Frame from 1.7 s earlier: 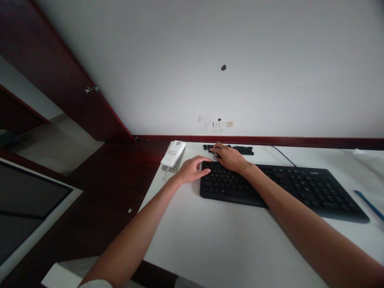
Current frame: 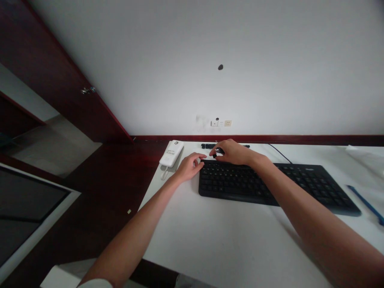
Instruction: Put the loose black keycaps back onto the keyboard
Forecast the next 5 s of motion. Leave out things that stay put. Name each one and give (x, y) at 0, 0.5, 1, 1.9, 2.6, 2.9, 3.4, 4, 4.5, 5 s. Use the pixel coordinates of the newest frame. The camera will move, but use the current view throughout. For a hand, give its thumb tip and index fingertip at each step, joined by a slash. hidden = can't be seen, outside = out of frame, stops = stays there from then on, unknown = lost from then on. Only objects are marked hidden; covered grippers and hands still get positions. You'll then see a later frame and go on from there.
small black-handled screwdriver: (220, 150) (218, 155) (226, 153) (215, 161) (212, 164) (213, 164) (215, 148) (214, 152) (212, 155) (211, 157)
black keycap: (214, 157) (214, 161) (203, 162) (203, 162) (202, 162) (203, 163) (202, 162) (202, 162) hidden hidden
right hand: (217, 157)/(210, 156) (218, 162)/(211, 161) (230, 162)/(222, 163) (217, 171)/(211, 170) (214, 174)/(210, 171) (214, 174)/(208, 170) (200, 155)/(211, 159) (207, 144)/(220, 155) (200, 155)/(210, 164) (199, 159)/(205, 168)

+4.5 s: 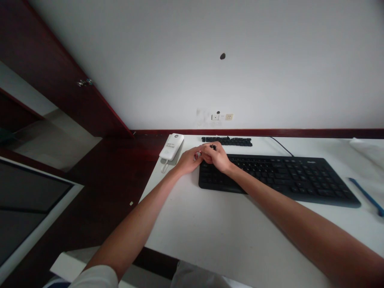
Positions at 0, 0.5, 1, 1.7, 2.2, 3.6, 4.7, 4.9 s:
small black-handled screwdriver: (213, 147) (212, 149) (212, 147) (213, 148) (212, 150) (218, 144) (224, 137) (223, 136)
left hand: (202, 156)/(204, 152) (200, 156)/(206, 150) (201, 156)/(205, 150) (202, 156)/(204, 154) (204, 156)/(204, 156) (210, 163)/(210, 154) (207, 156)/(208, 147) (208, 153)/(209, 145)
right hand: (200, 148)/(210, 156) (199, 151)/(205, 161) (201, 150)/(210, 157) (201, 149)/(209, 159) (200, 151)/(206, 161) (216, 146)/(212, 142) (218, 146)/(216, 144) (212, 147)/(209, 147)

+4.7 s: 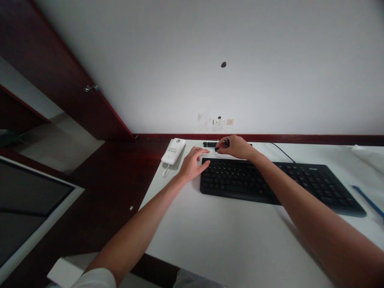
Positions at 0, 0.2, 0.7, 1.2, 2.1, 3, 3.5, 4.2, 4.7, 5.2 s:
small black-handled screwdriver: (226, 142) (225, 142) (224, 144) (223, 144) (220, 158) (218, 161) (218, 161) (219, 159) (216, 162) (216, 162)
black keycap: (216, 150) (212, 151) (210, 153) (210, 154) (208, 159) (210, 161) stops
left hand: (208, 161)/(210, 152) (210, 158)/(211, 151) (209, 157)/(211, 153) (208, 157)/(211, 154) (207, 159)/(211, 157) (209, 162)/(212, 161) stops
right hand: (220, 152)/(217, 149) (214, 153)/(211, 152) (213, 152)/(214, 157) (214, 157)/(212, 154) (221, 171)/(220, 169) (222, 174)/(218, 170) (220, 172)/(217, 170) (223, 166)/(222, 167) (219, 169)/(218, 169) (218, 170)/(219, 167)

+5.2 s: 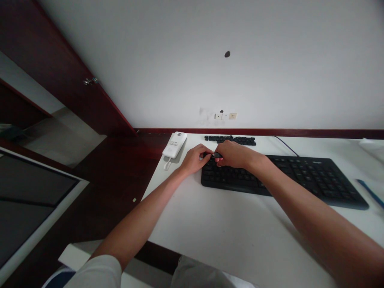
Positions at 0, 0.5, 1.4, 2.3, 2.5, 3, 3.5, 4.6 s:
small black-handled screwdriver: (218, 155) (220, 153) (218, 155) (216, 155) (218, 155) (222, 134) (227, 141) (219, 150)
right hand: (219, 163)/(220, 161) (220, 162)/(222, 162) (219, 162)/(221, 160) (221, 164)/(219, 162) (221, 165)/(218, 160) (205, 136)/(220, 145) (211, 139)/(225, 149) (207, 153)/(215, 161)

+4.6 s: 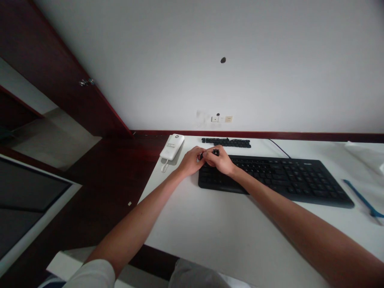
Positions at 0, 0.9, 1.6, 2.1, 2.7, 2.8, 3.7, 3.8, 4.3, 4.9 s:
small black-handled screwdriver: (215, 152) (222, 142) (222, 145) (224, 146) (224, 146) (225, 146) (224, 155) (223, 155) (221, 156) (220, 158)
black keycap: hidden hidden (217, 145) (218, 149) (220, 151) (222, 151) (219, 161) stops
left hand: (205, 157)/(207, 158) (210, 161)/(210, 155) (214, 163)/(214, 154) stops
right hand: (204, 155)/(212, 163) (209, 144)/(219, 151) (225, 148)/(217, 142) (224, 149)/(219, 148) (223, 151)/(219, 148) (223, 150)/(219, 149) (224, 166)/(220, 166) stops

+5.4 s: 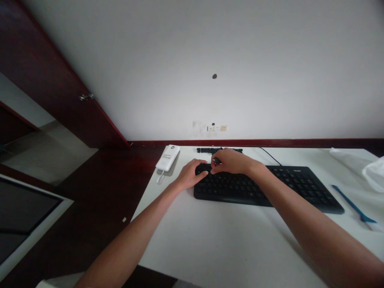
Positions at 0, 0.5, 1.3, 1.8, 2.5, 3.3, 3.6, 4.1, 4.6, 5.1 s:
small black-handled screwdriver: (217, 161) (220, 155) (214, 160) (215, 161) (217, 155) (221, 155) (220, 156) (220, 157) (219, 157) (230, 152)
black keycap: hidden hidden hidden hidden hidden (215, 154) (214, 155) (216, 161) (216, 160) (219, 163)
right hand: (213, 171)/(214, 168) (206, 152)/(219, 163) (202, 161)/(213, 171) (202, 162)/(213, 172) (204, 152)/(214, 161) (222, 157)/(214, 152) (221, 158)/(213, 155) (219, 159)/(214, 156) (219, 160)/(214, 158) (221, 164)/(217, 162)

